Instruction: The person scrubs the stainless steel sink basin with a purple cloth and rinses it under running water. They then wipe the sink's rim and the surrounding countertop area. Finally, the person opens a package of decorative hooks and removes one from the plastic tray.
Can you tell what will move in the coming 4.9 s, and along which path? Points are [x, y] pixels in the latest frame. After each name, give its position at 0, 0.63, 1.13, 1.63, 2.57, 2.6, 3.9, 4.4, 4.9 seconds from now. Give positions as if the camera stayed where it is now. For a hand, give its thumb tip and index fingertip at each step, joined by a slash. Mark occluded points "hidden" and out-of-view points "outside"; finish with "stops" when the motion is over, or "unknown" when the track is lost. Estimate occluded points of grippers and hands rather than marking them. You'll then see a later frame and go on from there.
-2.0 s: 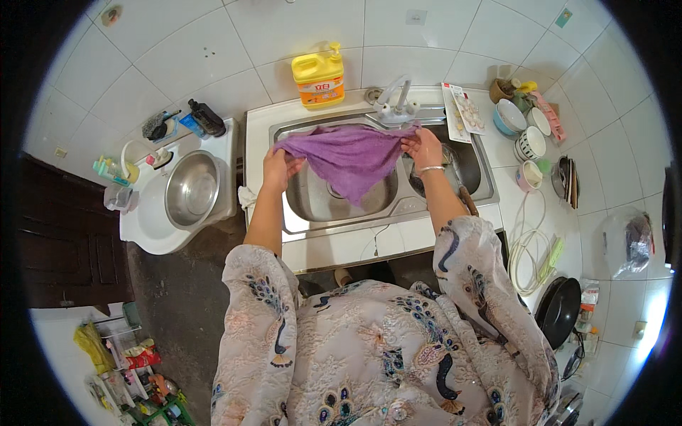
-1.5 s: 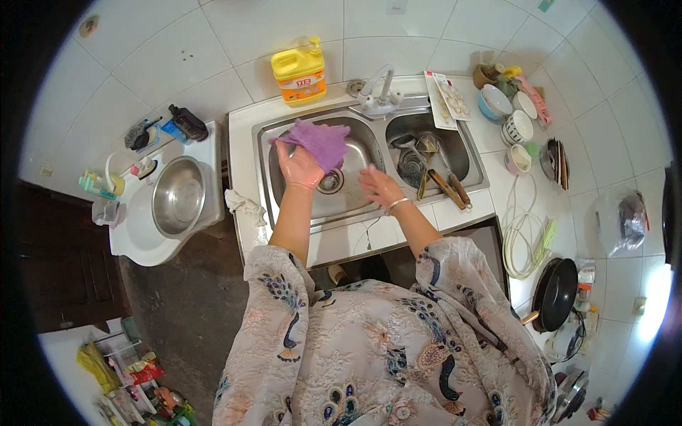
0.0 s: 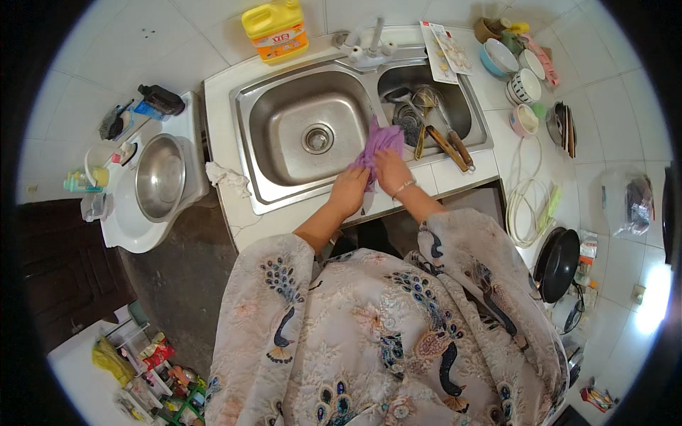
purple cloth: [380, 146] [279, 190] [271, 172] [257, 105] [254, 101] [255, 99] [380, 124] [342, 181] [299, 200]
left hand: [359, 187]/[367, 169] [275, 206]/[272, 196] [280, 186]/[266, 171] [259, 115]/[247, 102] [253, 123]/[242, 106] [255, 124]/[244, 106] [373, 142]/[374, 128] [326, 192]/[329, 185] [290, 219]/[290, 211]
right hand: [376, 170]/[374, 157] [296, 198]/[293, 188] [290, 183]/[285, 179] [272, 119]/[272, 118] [258, 118]/[251, 103] [261, 115]/[254, 101] [390, 135]/[382, 121] [351, 188]/[341, 177] [318, 213]/[306, 206]

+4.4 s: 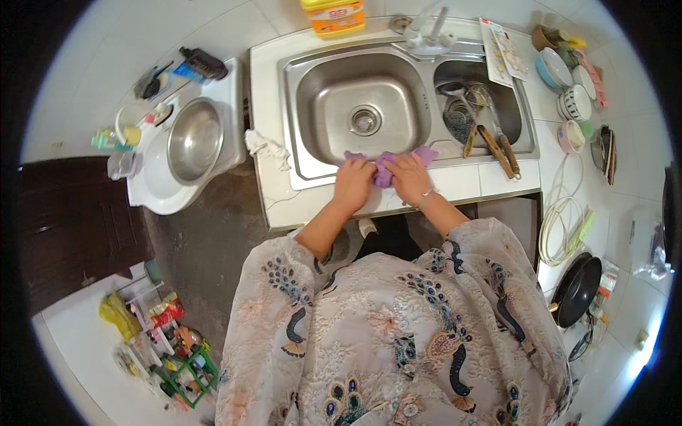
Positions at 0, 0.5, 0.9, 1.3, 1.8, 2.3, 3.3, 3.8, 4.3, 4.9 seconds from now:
purple cloth: [386, 167] [339, 181] [418, 178] [402, 194] [426, 176] [419, 183] [422, 179] [421, 179] [428, 166] [400, 192]
left hand: [368, 177]/[372, 170] [327, 198]/[328, 190] [401, 207]/[413, 185] [385, 202]/[392, 193] [381, 164]/[403, 167] [368, 154]/[394, 156] [401, 190]/[405, 180] [408, 178]/[407, 169] [346, 166]/[354, 156] [361, 180]/[358, 159]
right hand: [394, 175]/[385, 163] [356, 196]/[345, 188] [429, 194]/[432, 177] [428, 201]/[421, 187] [445, 162]/[422, 172] [453, 165]/[437, 163] [432, 202]/[431, 186] [451, 162]/[447, 158] [495, 161]/[486, 154] [444, 172]/[445, 161]

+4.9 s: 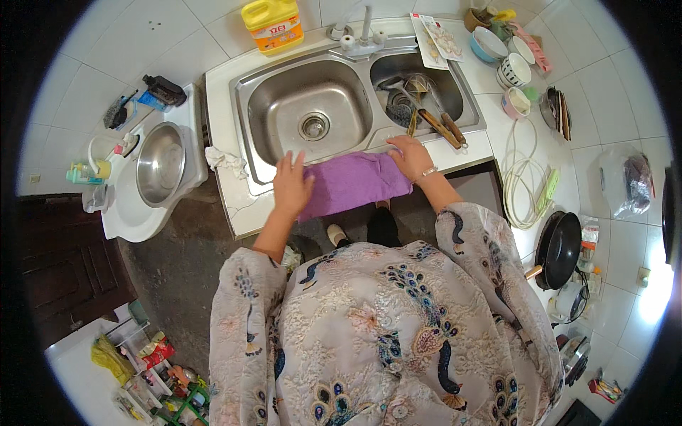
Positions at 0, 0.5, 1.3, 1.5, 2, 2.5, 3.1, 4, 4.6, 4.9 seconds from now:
purple cloth: [352, 181] [347, 187] [361, 177] [359, 177] [372, 174] stops
narrow pack of three yellow hooks: [427, 44] [427, 44] [427, 44] [427, 44] [427, 44] [427, 44] [427, 44] [432, 38] [440, 29] [440, 29]
left hand: [313, 176]/[306, 156] [311, 219]/[320, 208] [327, 183]/[326, 162] [343, 203]/[344, 183] [342, 130]/[337, 120] [353, 127]/[352, 128] [371, 129]/[370, 129] [368, 139]/[366, 140] [355, 139]/[355, 140] [354, 144]/[354, 145]
right hand: [390, 155]/[390, 145] [407, 199]/[399, 187] [397, 172]/[396, 159] [384, 197]/[379, 179] [446, 78]/[441, 78] [447, 61]/[443, 63] [454, 62]/[449, 63] [428, 75]/[425, 76] [446, 73]/[445, 76] [445, 53]/[451, 54]

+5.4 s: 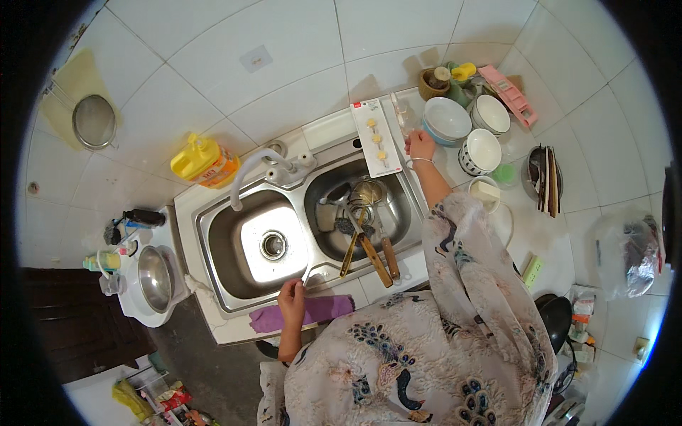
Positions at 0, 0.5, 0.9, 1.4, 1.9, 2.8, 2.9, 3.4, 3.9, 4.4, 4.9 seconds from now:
pack of four round white hooks: [404, 126] [350, 210] [335, 248] [337, 279] [309, 272] [322, 242] [324, 244] [314, 236] [312, 231] [302, 237] [289, 233]
left hand: [299, 284]/[300, 281] [318, 235]/[317, 213] [306, 260]/[311, 246] [304, 289]/[312, 272] [291, 271]/[293, 258] [271, 259]/[272, 240] [272, 258]/[273, 239] [260, 249]/[268, 232] [257, 249]/[271, 243] [268, 274]/[280, 264] [271, 249]/[282, 248]
right hand: [411, 134]/[408, 136] [399, 222]/[381, 224] [400, 240]/[378, 245] [355, 244]/[353, 241] [323, 272]/[321, 244] [398, 222]/[389, 214] [397, 224]/[384, 222] [391, 214]/[372, 216] [370, 206]/[365, 212] [355, 211]/[345, 223] [333, 246]/[318, 234]

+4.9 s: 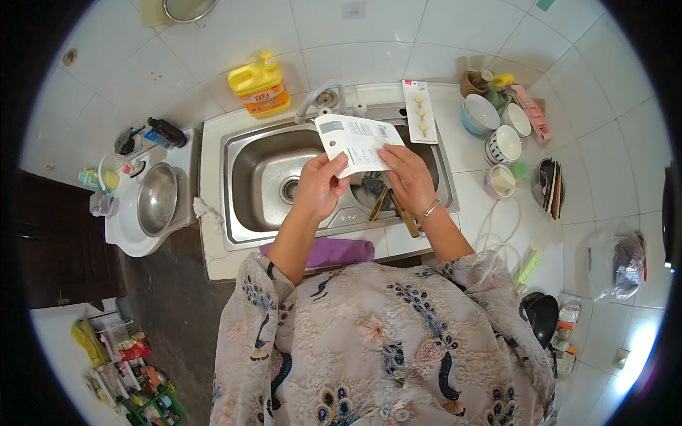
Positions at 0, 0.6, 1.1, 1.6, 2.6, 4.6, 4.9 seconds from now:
pack of four round white hooks: [360, 144] [365, 175] [367, 177] [361, 211] [357, 208] [372, 216] [374, 229]
left hand: [340, 153]/[348, 157] [320, 145]/[330, 145] [327, 143]/[343, 140] [339, 152]/[349, 164] [349, 145]/[359, 158] [362, 184]/[369, 180] [373, 223]/[377, 183]
right hand: [391, 171]/[384, 154] [396, 169]/[385, 170] [401, 175]/[390, 176] [391, 168]/[394, 186] [379, 177]/[374, 198] [386, 202]/[379, 202] [392, 197]/[380, 196]

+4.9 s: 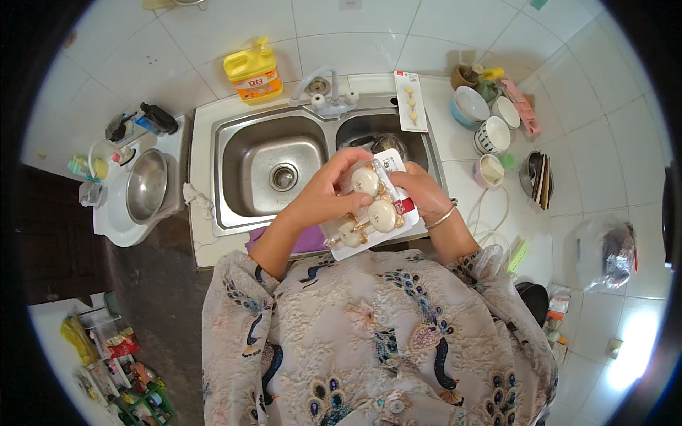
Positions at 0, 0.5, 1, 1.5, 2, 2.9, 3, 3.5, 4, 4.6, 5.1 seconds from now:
pack of four round white hooks: [367, 206] [374, 158] [377, 158] [364, 156] [345, 148] [425, 185] [421, 179] [463, 169] [470, 174] [445, 196] [437, 190]
left hand: [367, 198]/[370, 160] [382, 163]/[362, 126] [362, 159]/[367, 139] [341, 148]/[347, 135] [333, 141]/[328, 135] [412, 172]/[411, 154] [409, 167]/[406, 151] [457, 154]/[453, 146] [454, 158]/[458, 161] [441, 181]/[435, 181] [433, 169]/[430, 172]
right hand: [385, 175]/[372, 174] [378, 149]/[373, 154] [385, 143]/[376, 144] [380, 137]/[368, 135] [355, 156]/[366, 128] [443, 187]/[461, 176] [444, 188]/[463, 168] [472, 194]/[477, 179] [490, 182]/[478, 177] [469, 184]/[461, 181] [463, 182]/[458, 183]

